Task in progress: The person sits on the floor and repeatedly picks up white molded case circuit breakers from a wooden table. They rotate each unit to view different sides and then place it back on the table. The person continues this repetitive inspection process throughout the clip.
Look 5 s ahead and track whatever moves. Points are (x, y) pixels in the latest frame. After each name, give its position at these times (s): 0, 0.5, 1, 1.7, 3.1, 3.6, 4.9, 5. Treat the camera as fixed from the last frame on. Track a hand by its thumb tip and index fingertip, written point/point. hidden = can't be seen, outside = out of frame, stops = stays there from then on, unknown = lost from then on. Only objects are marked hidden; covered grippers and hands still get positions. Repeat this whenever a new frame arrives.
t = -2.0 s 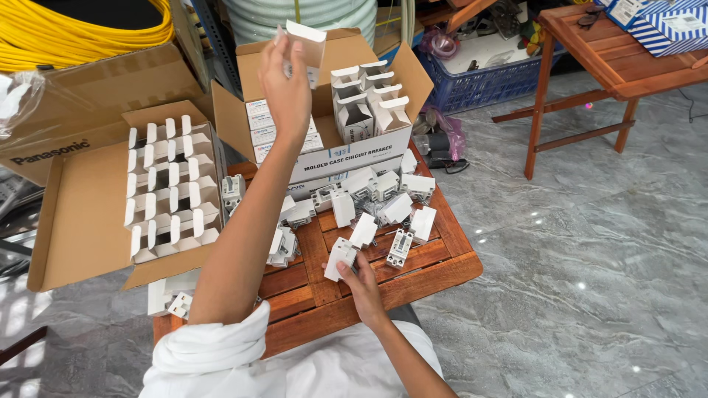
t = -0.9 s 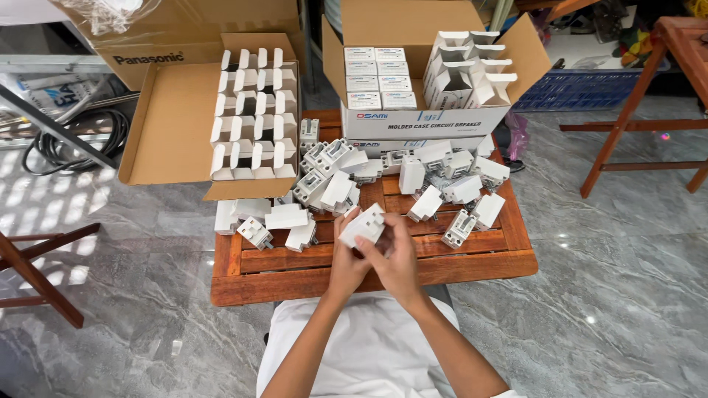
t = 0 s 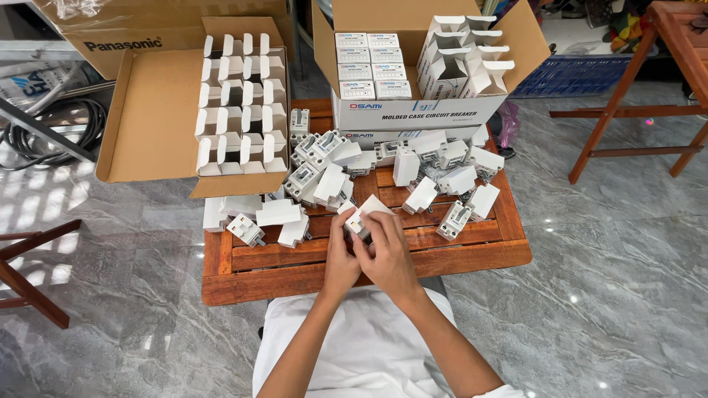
left hand: (378, 245)/(353, 210) (384, 246)/(351, 209) (384, 243)/(351, 209) (384, 245)/(351, 210) (385, 247)/(351, 208) (390, 256)/(349, 208) (371, 244)/(348, 209) (371, 246)/(349, 210)
right hand: (353, 234)/(361, 217) (410, 209)/(404, 209) (418, 176)/(424, 171) (416, 172)/(417, 173) (378, 235)/(371, 241) (396, 228)/(377, 218) (358, 238)/(354, 228) (359, 239)/(355, 231)

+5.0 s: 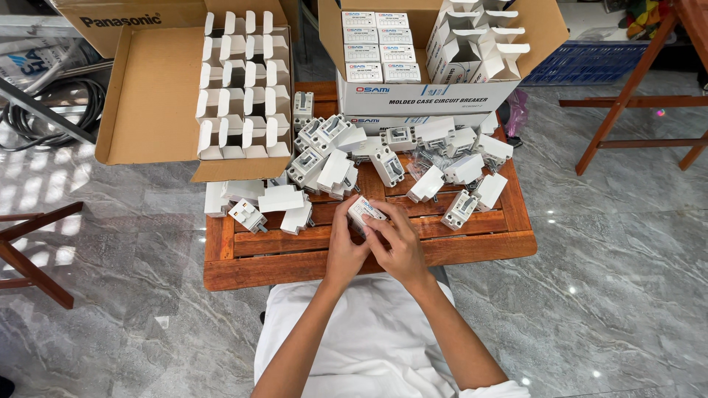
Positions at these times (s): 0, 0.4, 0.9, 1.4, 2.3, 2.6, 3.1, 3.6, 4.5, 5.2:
small white product box: (365, 214) (365, 214) (366, 216) (385, 142) outside (421, 22) (422, 36) stops
white circuit breaker: (248, 216) (248, 216) (248, 216) (248, 216) (248, 216) (248, 216) (248, 216) (248, 216) (241, 224) (369, 199)
left hand: (378, 233)/(356, 196) (376, 236)/(353, 195) (369, 233)/(358, 204) (394, 165)/(371, 125) (422, 12)/outside (420, 30)/outside (435, 9)/outside (360, 235)/(361, 216) (258, 233)/(229, 227) (355, 194)/(366, 183)
right hand: (366, 226)/(363, 218) (363, 227)/(362, 216) (374, 227)/(378, 195) (380, 219)/(380, 202) (392, 201)/(385, 198) (392, 199)/(386, 197) (388, 204)/(381, 202) (387, 213)/(381, 209) (334, 224)/(328, 216) (395, 209)/(384, 200)

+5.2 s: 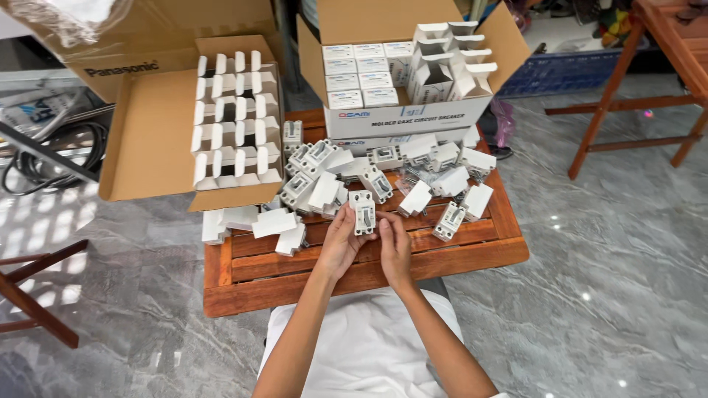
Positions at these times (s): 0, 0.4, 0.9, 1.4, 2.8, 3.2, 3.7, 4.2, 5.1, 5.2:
white circuit breaker: (363, 212) (362, 213) (359, 213) (361, 212) (357, 209) (359, 211) (360, 213) (358, 213) (377, 226) (374, 223)
left hand: (349, 209)/(360, 198) (346, 211)/(359, 202) (345, 212)/(359, 203) (346, 211)/(356, 199) (345, 212)/(356, 200) (345, 216)/(352, 199) (347, 217)/(353, 201) (344, 217)/(351, 204) (363, 225)/(368, 210) (358, 223)/(365, 208)
right hand: (387, 220)/(377, 212) (363, 228)/(370, 209) (362, 226)/(369, 207) (366, 226)/(368, 209) (372, 220)/(368, 209) (373, 223)/(367, 211) (374, 224)/(367, 213) (367, 225)/(368, 205) (397, 221)/(387, 220) (393, 220)/(380, 210)

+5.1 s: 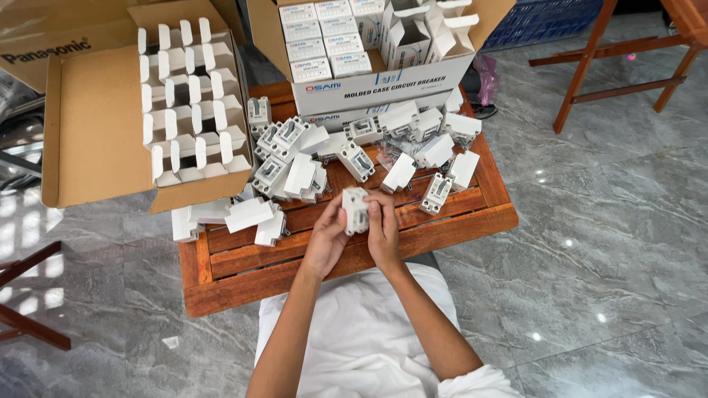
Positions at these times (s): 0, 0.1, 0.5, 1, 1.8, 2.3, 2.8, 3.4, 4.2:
white circuit breaker: (355, 210) (352, 207) (346, 205) (345, 205) (346, 206) (345, 206) (338, 196) stops
left hand: (342, 207)/(347, 189) (337, 205)/(344, 187) (332, 204)/(338, 186) (331, 204)/(338, 186) (329, 202)/(339, 186) (327, 203)/(337, 187) (327, 204)/(324, 183) (334, 212)/(330, 187) (334, 217)/(328, 187)
right hand: (377, 202)/(367, 201) (373, 201)/(358, 191) (341, 220)/(345, 189) (340, 219)/(341, 195) (339, 223)/(343, 196) (339, 222)/(337, 212) (352, 210)/(352, 184) stops

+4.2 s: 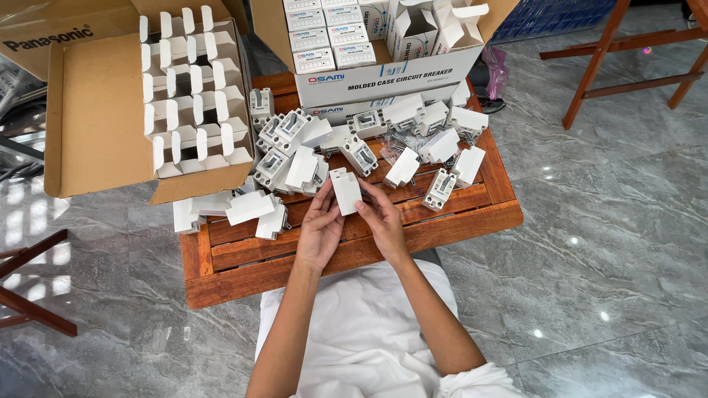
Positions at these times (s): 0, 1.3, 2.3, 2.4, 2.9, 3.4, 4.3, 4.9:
white circuit breaker: (346, 191) (362, 193) (358, 194) (358, 195) (358, 195) (350, 195) (347, 195) (354, 190)
left hand: (339, 210)/(332, 180) (351, 207)/(349, 188) (346, 204)/(344, 183) (346, 203)/(343, 183) (347, 201)/(339, 176) (338, 200)/(334, 179) (333, 199)/(338, 191) (349, 204)/(328, 173)
right hand: (358, 201)/(359, 178) (379, 193)/(371, 180) (372, 197)/(368, 181) (372, 196)/(368, 182) (375, 194)/(372, 189) (370, 200)/(360, 187) (370, 203)/(358, 188) (377, 197)/(367, 185)

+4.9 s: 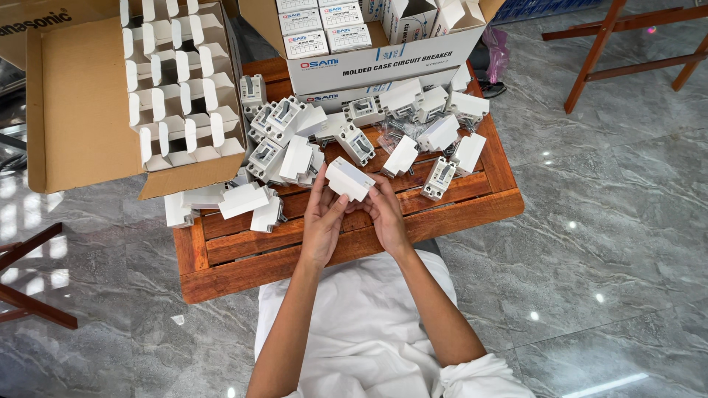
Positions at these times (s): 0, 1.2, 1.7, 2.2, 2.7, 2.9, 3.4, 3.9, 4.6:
white circuit breaker: (350, 180) (347, 180) (351, 182) (355, 185) (357, 179) (356, 178) (355, 178) (350, 179) (366, 184)
left hand: (345, 196)/(323, 164) (332, 190)/(332, 172) (339, 195)/(335, 172) (345, 198)/(341, 175) (357, 203)/(347, 176) (355, 203)/(346, 176) (351, 199)/(339, 171) (353, 199)/(336, 171) (387, 87)/(386, 62)
right hand: (373, 187)/(363, 175) (361, 193)/(356, 172) (360, 193)/(359, 170) (364, 190)/(359, 170) (370, 187)/(370, 169) (370, 184)/(369, 164) (372, 184)/(363, 166) (372, 184)/(361, 168) (358, 185)/(360, 168)

